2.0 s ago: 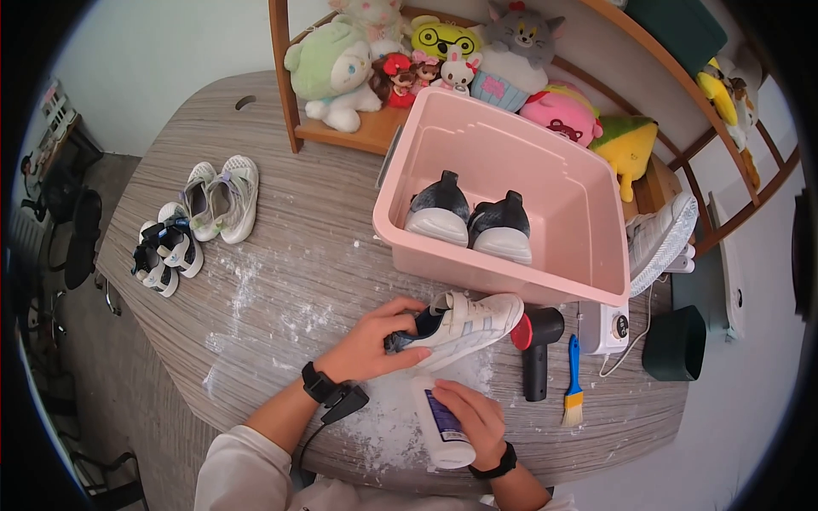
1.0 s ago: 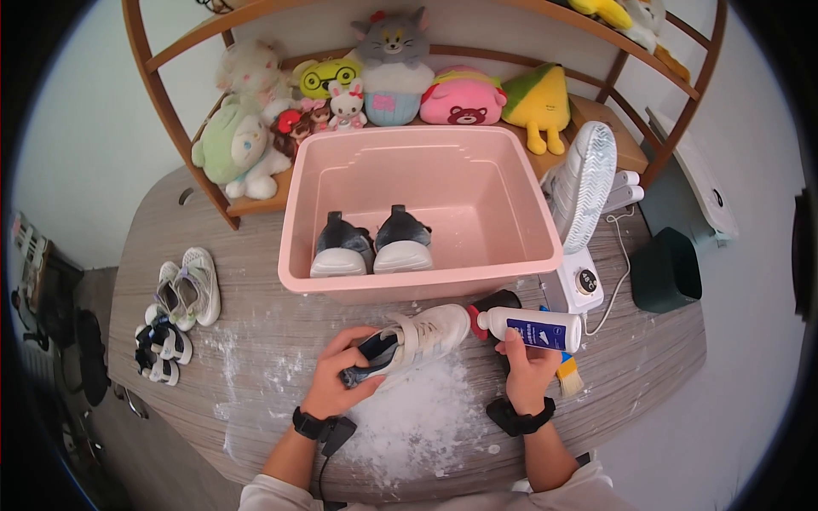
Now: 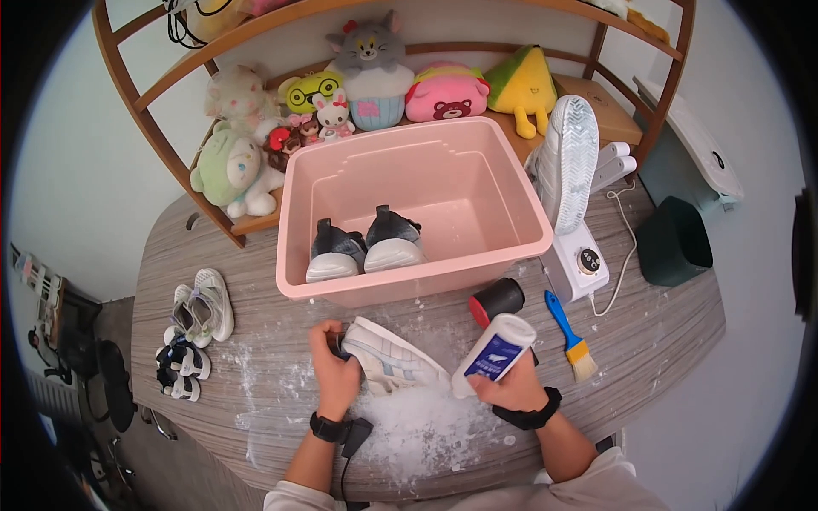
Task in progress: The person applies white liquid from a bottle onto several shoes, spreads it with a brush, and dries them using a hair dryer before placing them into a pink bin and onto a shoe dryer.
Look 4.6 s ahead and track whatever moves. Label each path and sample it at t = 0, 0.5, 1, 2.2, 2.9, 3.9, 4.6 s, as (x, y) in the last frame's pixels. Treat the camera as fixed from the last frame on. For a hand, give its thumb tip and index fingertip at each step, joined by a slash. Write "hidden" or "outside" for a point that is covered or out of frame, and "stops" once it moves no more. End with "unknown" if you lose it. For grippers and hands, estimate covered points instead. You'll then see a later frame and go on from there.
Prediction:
white sneaker with blue stripes: (391, 360) (405, 392) (411, 394) stops
white bottle with blue label: (493, 354) (505, 367) (420, 312) (426, 385) (458, 398) (468, 424) (437, 380)
left hand: (353, 352)/(344, 330) (371, 367)/(376, 346) (377, 367)/(375, 348) stops
right hand: (472, 378)/(482, 344) (465, 382)/(474, 356) (391, 345)/(392, 311) (402, 401)/(399, 388) (432, 413)/(434, 400) (439, 429)/(443, 417) (413, 394)/(408, 383)

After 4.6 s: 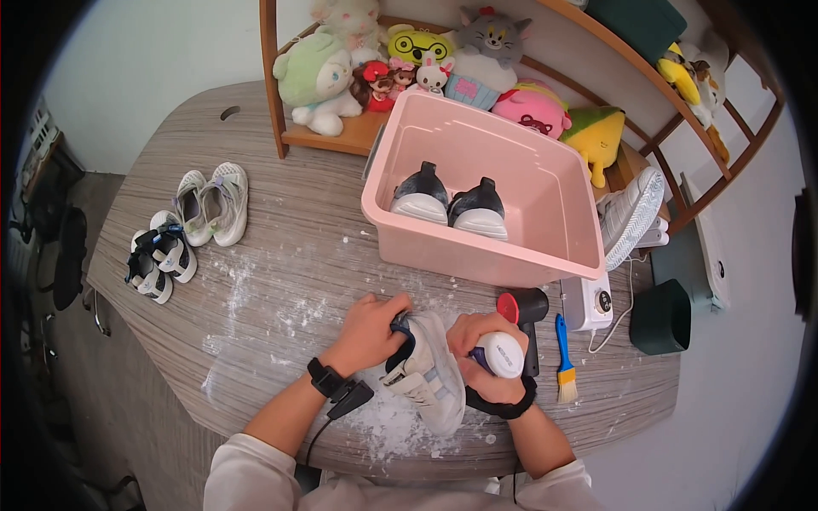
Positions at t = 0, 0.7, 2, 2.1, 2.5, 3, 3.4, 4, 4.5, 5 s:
white bottle with blue label: (495, 355) (482, 348) (514, 332) (536, 333) (551, 337) (545, 325) (547, 344) (551, 343) (538, 340) (536, 333)
right hand: (461, 364)/(467, 350) (451, 354)/(455, 338) (484, 325)/(500, 315) (519, 327)/(536, 309) (540, 347)/(560, 315) (525, 329)/(558, 303) (517, 334)/(542, 318) (585, 321)/(590, 318) (541, 355)/(549, 349) (496, 345)/(525, 331)

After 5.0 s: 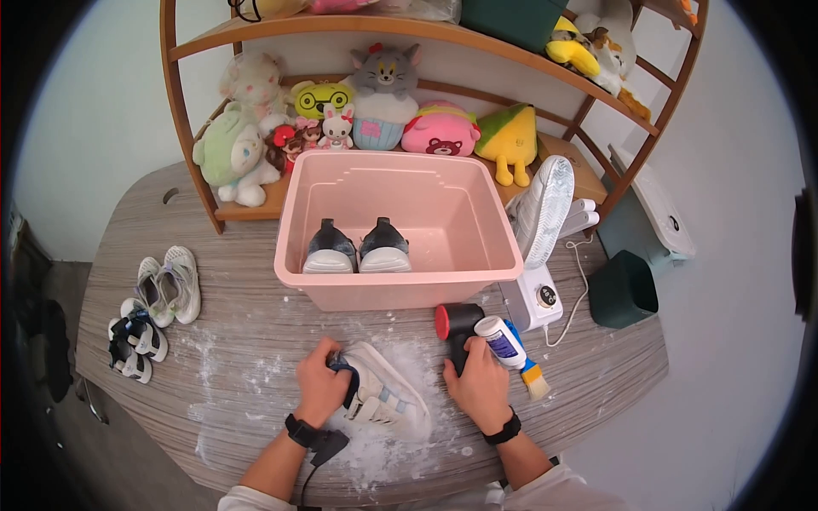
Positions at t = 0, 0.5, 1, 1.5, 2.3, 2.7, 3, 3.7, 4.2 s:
black and red hair dryer: (459, 331) (433, 344) (409, 360) (386, 338) (384, 341) (400, 353) (389, 343) (377, 338) (373, 331)
right hand: (442, 364)/(466, 345) (438, 381)/(453, 339) (422, 391)/(426, 355) (399, 368)/(408, 341) (398, 373)/(408, 344) (415, 383)/(422, 353) (406, 373)/(413, 347) (385, 368)/(386, 334) (374, 355)/(388, 315)

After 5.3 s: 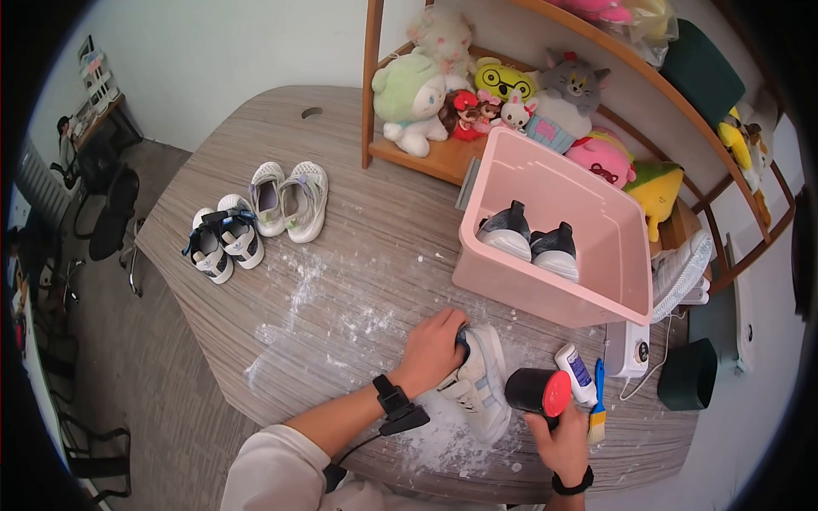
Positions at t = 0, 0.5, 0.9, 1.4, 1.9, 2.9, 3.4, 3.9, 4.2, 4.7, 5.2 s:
white sneaker with blue stripes: (479, 381) (480, 379) (478, 374) (476, 372) (468, 330) (483, 343) (485, 367) (483, 384) (484, 391) (479, 359) (478, 356)
black and red hair dryer: (538, 393) (533, 421) (529, 424) (530, 414) (517, 389) (522, 407) (524, 396) (558, 354) (560, 345) (508, 402) (476, 437)
left hand: (459, 342)/(464, 325) (455, 343)/(465, 323) (456, 342)/(462, 323) (454, 339)/(460, 320) (452, 333)/(450, 308) (466, 358)/(482, 311) (473, 363)/(505, 336) (473, 369)/(513, 355) (477, 375)/(517, 364) (466, 351)/(492, 325) (470, 348)/(483, 321)
right hand: (524, 417)/(544, 395) (515, 440)/(537, 415) (512, 445)/(537, 419) (510, 437)/(532, 412) (496, 408)/(523, 390) (506, 425)/(532, 405) (507, 416)/(534, 397) (540, 373)/(563, 356) (548, 362)/(554, 355) (489, 421)/(509, 396) (489, 441)/(498, 425)

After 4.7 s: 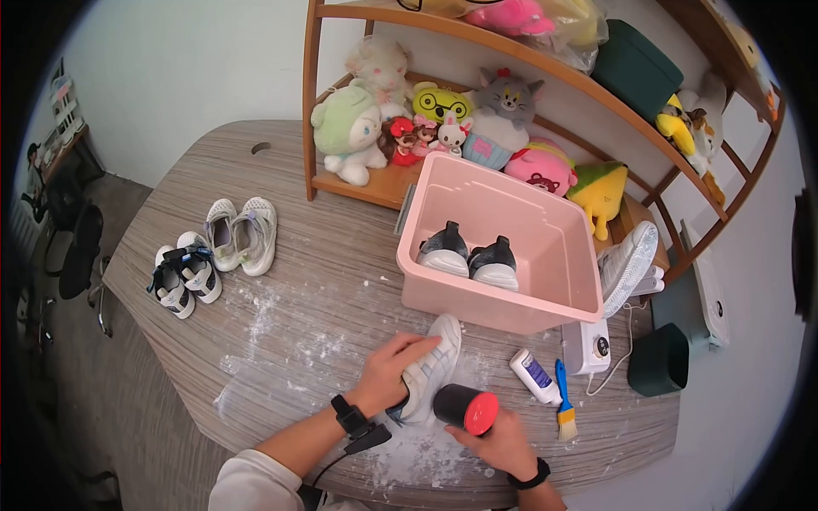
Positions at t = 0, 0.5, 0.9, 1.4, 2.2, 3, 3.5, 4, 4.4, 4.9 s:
white sneaker with blue stripes: (429, 372) (428, 370) (423, 369) (432, 368) (456, 373) (687, 288) (672, 268) (657, 284) stops
black and red hair dryer: (465, 410) (441, 447) (489, 396) (495, 382) (505, 387) stops
left hand: (417, 366)/(437, 339) (420, 362)/(428, 336) (415, 357)/(414, 332) (420, 363)/(419, 342) (432, 373)/(435, 350) (431, 364)/(430, 360) (429, 364)/(430, 361) (430, 365)/(430, 359) (388, 317)/(387, 311) (281, 250)/(266, 230)
right hand: (448, 430)/(466, 405) (454, 450)/(460, 434) (493, 409)/(507, 394) (497, 407)/(517, 379) (451, 389)/(508, 330) (692, 277)/(731, 265) (670, 260)/(702, 233) (655, 274)/(686, 262) (646, 313)/(669, 294) (610, 378)/(630, 359)

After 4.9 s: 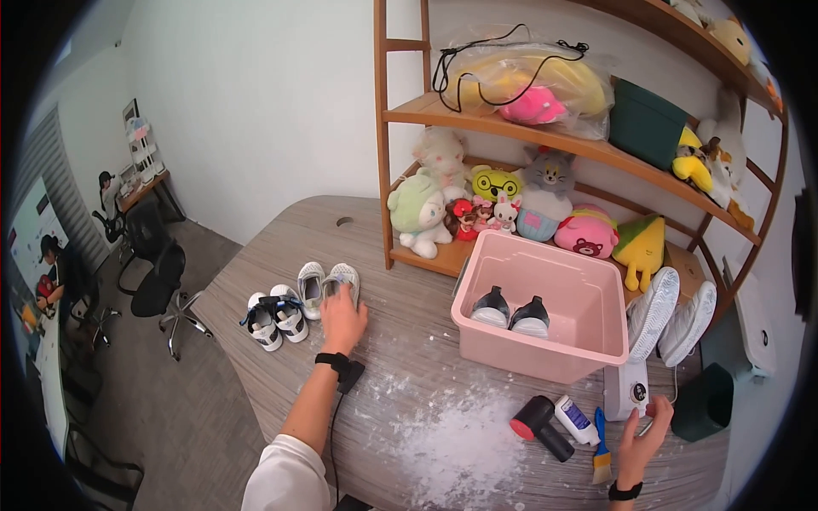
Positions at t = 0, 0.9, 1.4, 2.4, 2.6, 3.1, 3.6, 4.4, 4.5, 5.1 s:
black and red hair dryer: (539, 425) (540, 420) (539, 421) (558, 407) stops
blue and yellow brush: (601, 447) (601, 447) (601, 447) (601, 447) (601, 448) (602, 451) (603, 451) (606, 436) (611, 432) (639, 433)
pale green and white strap shoe: (340, 289) (445, 405) (485, 406) (479, 406) (477, 402) (477, 402) (486, 408) (479, 394) stops
left hand: (362, 306)/(351, 289) (423, 418)/(407, 420) (466, 407)/(465, 402) (461, 414)/(473, 388) (462, 410)/(470, 383) (463, 406)/(470, 380) (464, 412)/(479, 391) (467, 405)/(469, 372) (467, 404)/(468, 372) (464, 413)/(469, 372)
right hand: (637, 416)/(656, 397) (558, 436)/(571, 420) (548, 438)/(563, 414) (570, 423)/(585, 404) (595, 422)/(606, 410) (614, 432)/(618, 428) (612, 438)/(618, 429) (602, 447)/(611, 439) (606, 443)/(615, 437) (637, 424)/(642, 428)

